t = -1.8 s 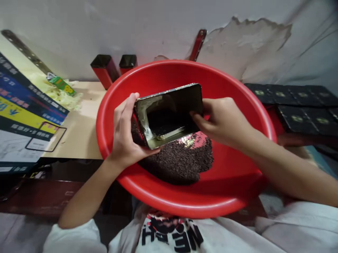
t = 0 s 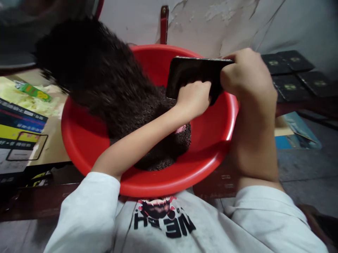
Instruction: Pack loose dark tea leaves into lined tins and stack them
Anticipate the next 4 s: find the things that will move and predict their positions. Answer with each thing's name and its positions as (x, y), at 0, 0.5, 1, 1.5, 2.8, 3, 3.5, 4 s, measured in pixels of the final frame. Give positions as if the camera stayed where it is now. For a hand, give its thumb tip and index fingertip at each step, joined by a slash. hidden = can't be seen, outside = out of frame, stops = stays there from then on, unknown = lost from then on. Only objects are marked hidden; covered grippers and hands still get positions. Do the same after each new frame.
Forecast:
open rectangular tea tin: (195, 77) (193, 89) (174, 99) hidden (154, 94) (155, 94) (153, 92) (151, 90)
tin lid with gold inside: hidden hidden hidden (121, 78) (113, 104) (113, 104) hidden hidden
clear plastic liner bag: hidden hidden hidden hidden (152, 104) (147, 103) (140, 102) (142, 103)
left hand: (205, 96)/(206, 91) (205, 111)/(206, 98) (177, 89)/(180, 87) (89, 62)/(101, 59) (156, 114)/(155, 116) (161, 112)/(164, 109) (134, 89)/(137, 94) (133, 85)/(132, 90)
right hand: (222, 69)/(210, 77) (223, 86)/(208, 86) (192, 88)/(187, 92) unknown

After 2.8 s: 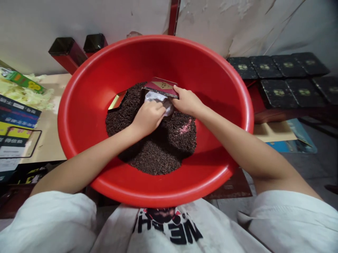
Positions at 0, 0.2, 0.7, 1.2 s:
clear plastic liner bag: (160, 103) (157, 102) (147, 100) (150, 102)
left hand: (163, 114)/(162, 115) (173, 113)/(175, 110) (141, 85)/(144, 91) (141, 81)/(139, 86)

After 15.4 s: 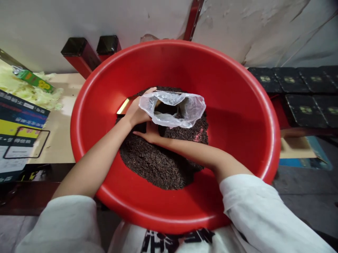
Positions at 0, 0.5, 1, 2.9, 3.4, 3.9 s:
open rectangular tea tin: (168, 110) (168, 110) (167, 110) (164, 99) (163, 96) (162, 93)
clear plastic liner bag: (172, 109) (172, 109) (172, 109) (165, 93) (163, 90) (162, 87)
right hand: (132, 132)/(145, 116) (144, 164)/(138, 143) (163, 176)/(157, 166) (162, 162)/(163, 148) (171, 119)/(179, 111) (176, 117)/(185, 107)

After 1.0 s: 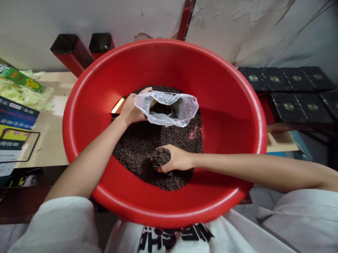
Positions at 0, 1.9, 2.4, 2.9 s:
open rectangular tea tin: (163, 109) (159, 98) (158, 95) (157, 92)
clear plastic liner bag: (167, 108) (160, 93) (158, 90) (157, 86)
left hand: (153, 111)/(155, 98) (156, 114)/(149, 103) unknown
right hand: (159, 173)/(154, 164) (158, 160)/(159, 147) (167, 118)/(174, 111) (172, 116)/(180, 107)

